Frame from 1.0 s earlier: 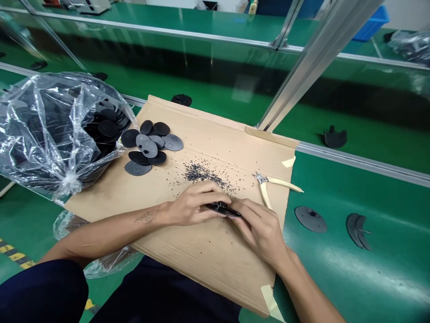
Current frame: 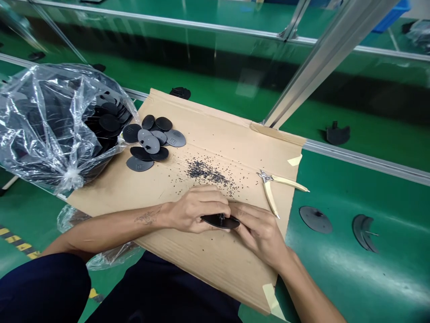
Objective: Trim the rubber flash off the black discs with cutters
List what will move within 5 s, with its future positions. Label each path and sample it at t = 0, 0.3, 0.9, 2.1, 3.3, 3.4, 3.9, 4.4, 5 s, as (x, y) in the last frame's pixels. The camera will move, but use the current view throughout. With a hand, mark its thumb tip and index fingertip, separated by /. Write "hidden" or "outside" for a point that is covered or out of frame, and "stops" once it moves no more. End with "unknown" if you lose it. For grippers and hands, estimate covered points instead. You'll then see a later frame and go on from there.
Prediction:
cream-handled cutters: (274, 184) (274, 184) (274, 184) (274, 184) (249, 199) stops
black layered disc assembly: (220, 221) (222, 216) (222, 217) (219, 198) (217, 186) (217, 187) (218, 193) stops
left hand: (231, 223)/(230, 218) (233, 224)/(236, 212) (232, 221)/(235, 215) (227, 201)/(234, 191) (220, 186)/(224, 184) (220, 187)/(224, 184) (222, 192)/(228, 188) (225, 199)/(231, 192) (226, 199)/(233, 189)
right hand: (231, 218)/(218, 212) (233, 217)/(221, 213) (233, 215)/(220, 209) (249, 198)/(254, 177) (243, 204)/(245, 184) (242, 204)/(244, 184) (243, 202)/(244, 186) stops

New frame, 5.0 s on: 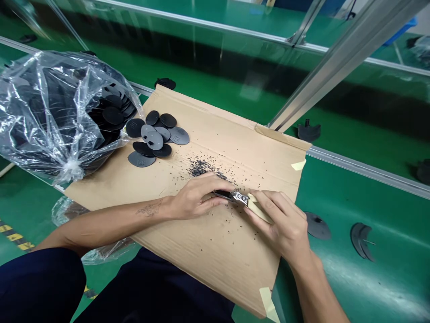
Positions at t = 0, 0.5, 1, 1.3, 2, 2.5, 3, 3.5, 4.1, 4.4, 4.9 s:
cream-handled cutters: (252, 204) (252, 205) (254, 200) (255, 199) (255, 202) (243, 215) (239, 216) (248, 219) (253, 206) (252, 206) (250, 208)
black layered disc assembly: (224, 195) (225, 198) (219, 191) (219, 190) (219, 191) (223, 201) (224, 195) (219, 193) (224, 200) (225, 205) (225, 208)
left hand: (230, 201)/(237, 190) (228, 201)/(238, 196) (228, 195)/(233, 187) (226, 191)/(235, 178) (226, 194)/(239, 182) (224, 198)/(243, 193) (227, 198)/(230, 191) (223, 193)/(231, 190) (226, 198)/(229, 194) (226, 199)/(228, 197) (227, 204)/(230, 201)
right hand: (248, 205)/(246, 191) (247, 206)/(247, 193) (249, 199)/(251, 186) (248, 199)/(253, 185) (246, 204)/(250, 188) (237, 219)/(236, 200) (234, 218)/(234, 200) (240, 215)/(246, 197) (247, 205)/(249, 187) (247, 205)/(248, 190) (248, 207)/(247, 192)

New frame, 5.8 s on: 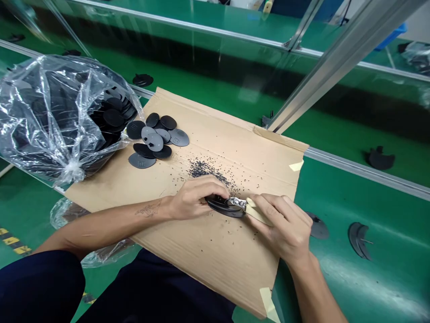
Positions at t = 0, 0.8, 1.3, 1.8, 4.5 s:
cream-handled cutters: (250, 207) (265, 194) (269, 192) (299, 202) hidden
black layered disc assembly: (224, 205) (220, 193) (221, 191) (229, 180) (201, 85)
left hand: (226, 201)/(229, 198) (219, 190)/(232, 180) (219, 187)/(225, 187) (220, 167)/(224, 162) (234, 184)/(240, 178)
right hand: (248, 205)/(248, 197) (258, 193)/(267, 181) (262, 191)/(272, 178) (263, 190)/(271, 177) unknown

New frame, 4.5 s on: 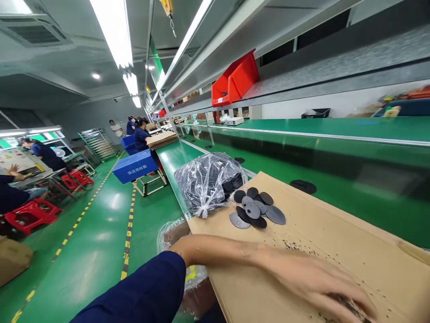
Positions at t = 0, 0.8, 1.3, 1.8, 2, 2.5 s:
dark oval disc: (274, 214) (321, 228) outside (343, 316) (346, 309) outside
black curved ribbed piece: (349, 306) outside outside outside outside outside
left hand: outside/(368, 321) (306, 228)/(311, 224) outside outside/(359, 316) (342, 321)/(346, 295) outside

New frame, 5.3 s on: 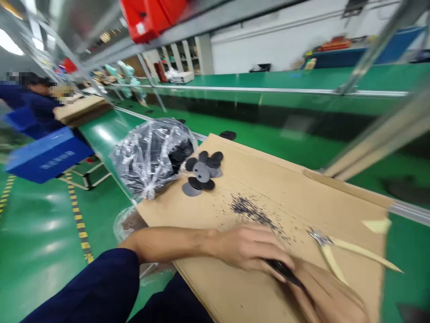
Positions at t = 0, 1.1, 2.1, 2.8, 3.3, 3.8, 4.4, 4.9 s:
cream-handled cutters: (334, 250) (334, 250) (334, 250) (333, 250) (310, 272) (311, 272) (314, 269) (317, 264)
dark oval disc: (279, 267) (270, 276) (270, 255) (269, 240) (268, 246) (272, 250) (263, 245) (264, 239)
black curved ribbed piece: (292, 278) (274, 282) (281, 267) (275, 244) (271, 249) (275, 253) (266, 249) (272, 245)
left hand: (286, 282)/(289, 268) (283, 272)/(286, 274) (280, 268)/(294, 259) (269, 241)/(283, 236) (266, 240)/(288, 243) (271, 250)/(292, 247) (269, 249)/(291, 242) (274, 248)/(283, 240)

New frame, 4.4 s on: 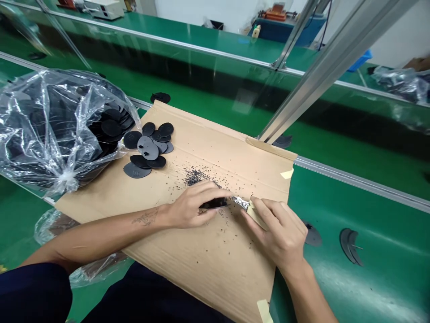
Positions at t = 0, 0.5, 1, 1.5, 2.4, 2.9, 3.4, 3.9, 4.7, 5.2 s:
cream-handled cutters: (251, 209) (253, 205) (242, 231) (248, 213) (249, 217) (249, 217) (252, 205) (256, 200) (262, 194) (262, 194)
dark oval disc: (214, 203) (215, 197) (223, 206) (222, 207) (223, 210) (224, 209) (217, 203) (215, 192) (221, 222) (229, 116)
black curved ribbed piece: (217, 205) (221, 201) (225, 210) (227, 213) (228, 216) (228, 215) (223, 203) (228, 187) (235, 222) (233, 118)
left hand: (219, 204)/(236, 194) (223, 203)/(230, 194) (213, 198)/(230, 199) (210, 199)/(231, 199) (216, 206)/(232, 206) (216, 208)/(231, 205) (219, 206)/(235, 193) (211, 174)/(220, 192) (231, 213)/(231, 211) (231, 111)/(230, 110)
right hand: (245, 206)/(248, 200) (241, 208)/(246, 193) (239, 221)/(234, 211) (246, 209)/(242, 199) (249, 208)/(243, 204) (252, 208)/(245, 205) (250, 202)/(249, 194) (246, 200)/(255, 185) (247, 212)/(242, 210) (249, 204)/(250, 207)

